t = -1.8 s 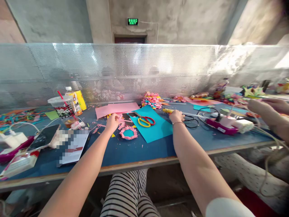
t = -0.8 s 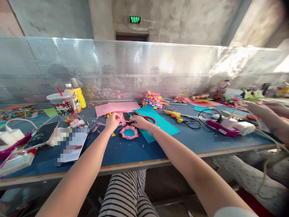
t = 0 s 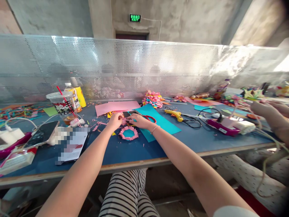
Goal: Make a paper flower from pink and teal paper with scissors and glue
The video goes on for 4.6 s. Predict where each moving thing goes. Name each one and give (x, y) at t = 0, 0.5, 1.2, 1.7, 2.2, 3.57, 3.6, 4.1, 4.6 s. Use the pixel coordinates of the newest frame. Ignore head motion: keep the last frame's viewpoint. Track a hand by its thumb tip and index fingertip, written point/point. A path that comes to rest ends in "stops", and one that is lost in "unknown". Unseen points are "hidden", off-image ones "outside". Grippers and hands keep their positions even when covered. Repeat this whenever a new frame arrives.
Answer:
red and yellow scissors: (146, 119) (146, 119) (146, 119) (146, 119) (146, 119) (142, 119) (142, 119) (145, 117) (134, 117)
left hand: (121, 119)/(123, 118) (126, 120)/(127, 119) (125, 119)/(128, 119) (125, 118)/(126, 119) (126, 118)/(126, 119) (117, 119)/(117, 118) stops
right hand: (129, 121)/(126, 119) (129, 120)/(127, 118) (128, 120)/(129, 120) (130, 118)/(128, 118) (129, 117)/(128, 118) (142, 118)/(143, 116) (142, 118)/(143, 116) (142, 117)/(147, 120) (133, 118)/(138, 116)

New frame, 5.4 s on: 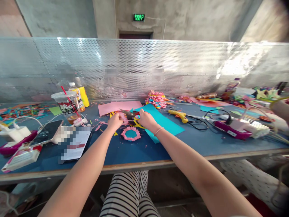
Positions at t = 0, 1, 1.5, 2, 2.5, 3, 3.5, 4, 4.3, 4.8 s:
red and yellow scissors: (135, 116) (159, 100) (160, 101) (158, 107) stops
large teal paper sheet: (159, 122) (130, 104) (120, 90) (123, 88) (123, 90) (125, 89) (123, 88) (126, 89) stops
left hand: (122, 120)/(122, 119) (122, 107)/(119, 103) (112, 100)/(110, 98) (112, 99)/(110, 97) (111, 99)/(109, 97) (111, 99)/(109, 99) (111, 99)/(108, 98) (112, 100)/(109, 100) stops
right hand: (137, 118)/(140, 115) (150, 104)/(155, 101) (154, 103)/(160, 102) (153, 110)/(152, 108) unknown

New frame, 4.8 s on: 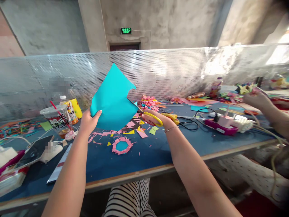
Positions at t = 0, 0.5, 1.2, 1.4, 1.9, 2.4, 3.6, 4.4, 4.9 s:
red and yellow scissors: (145, 113) (144, 111) (143, 108) (145, 108) (147, 108) (154, 106) (147, 116) (144, 112) (144, 116)
large teal paper sheet: (113, 99) (114, 99) (108, 100) (117, 107) (129, 118) (135, 108) (140, 124) (137, 125) (137, 125)
large pink paper sheet: (93, 120) (93, 120) (93, 120) (93, 120) (93, 120) (93, 120) (93, 120) (104, 118) (103, 120)
left hand: (101, 110)/(99, 111) (102, 111)/(100, 111) (100, 106)/(99, 102) (104, 108)/(103, 104) (117, 121)/(117, 120) (113, 124)/(115, 121) (105, 128)/(105, 126) (107, 120)/(110, 115) (110, 127)/(114, 127)

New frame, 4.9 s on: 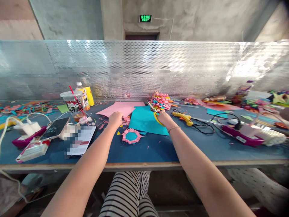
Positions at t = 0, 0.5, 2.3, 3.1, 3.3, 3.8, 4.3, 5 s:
red and yellow scissors: (155, 113) hidden (167, 101) (151, 111) stops
large teal paper sheet: (147, 121) (144, 122) (133, 96) (121, 93) (123, 93) (123, 94) (124, 96) (126, 96)
left hand: (120, 118)/(124, 118) (130, 124)/(128, 120) (123, 108)/(123, 107) (111, 103)/(112, 105) (112, 103)/(113, 105) (112, 103)/(113, 105) (113, 104)/(113, 106) (115, 104)/(115, 106)

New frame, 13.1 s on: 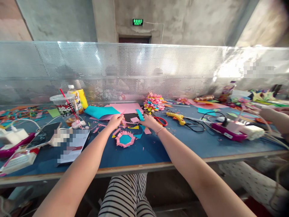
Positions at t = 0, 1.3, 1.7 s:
narrow teal paper strip: (140, 115) (123, 109) (132, 117)
left hand: (123, 115)/(125, 119) (126, 114)/(124, 111) (122, 114)/(123, 117)
right hand: (139, 122)/(142, 118) (136, 120)/(133, 117) (146, 115)/(142, 116)

